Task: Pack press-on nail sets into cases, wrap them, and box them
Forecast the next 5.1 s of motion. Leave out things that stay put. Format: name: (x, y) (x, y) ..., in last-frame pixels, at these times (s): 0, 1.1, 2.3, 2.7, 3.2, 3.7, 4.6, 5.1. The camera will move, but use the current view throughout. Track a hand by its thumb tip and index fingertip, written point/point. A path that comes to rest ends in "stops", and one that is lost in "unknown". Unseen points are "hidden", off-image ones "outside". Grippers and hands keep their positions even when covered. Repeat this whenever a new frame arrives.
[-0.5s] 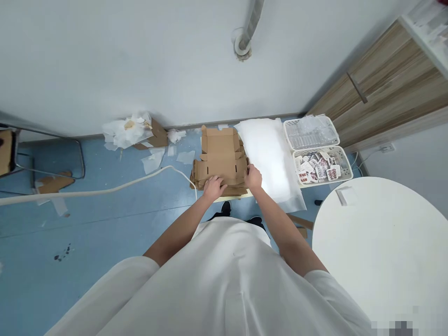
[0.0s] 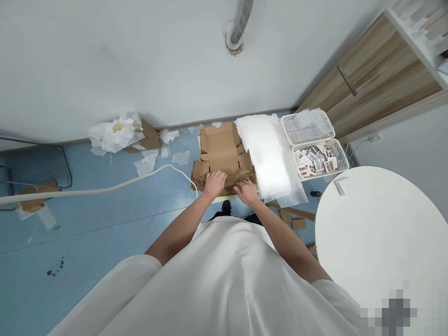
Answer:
brown cardboard mailer box: (223, 159) (367, 224) (359, 243) (362, 243) (362, 243) (356, 240) (353, 238) (357, 240)
left hand: (226, 177)/(226, 178) (328, 212)/(328, 203) (332, 237)/(335, 241) (337, 237)/(352, 236) (336, 236)/(357, 235) (326, 223)/(339, 206) (335, 224)/(338, 221) (333, 239)/(351, 226)
right hand: (237, 185)/(237, 182) (374, 264)/(387, 259) (381, 261)/(371, 257) (378, 264)/(372, 262) (379, 265)/(378, 262) (337, 255)/(363, 249) (330, 250)/(358, 244) (333, 250)/(358, 244)

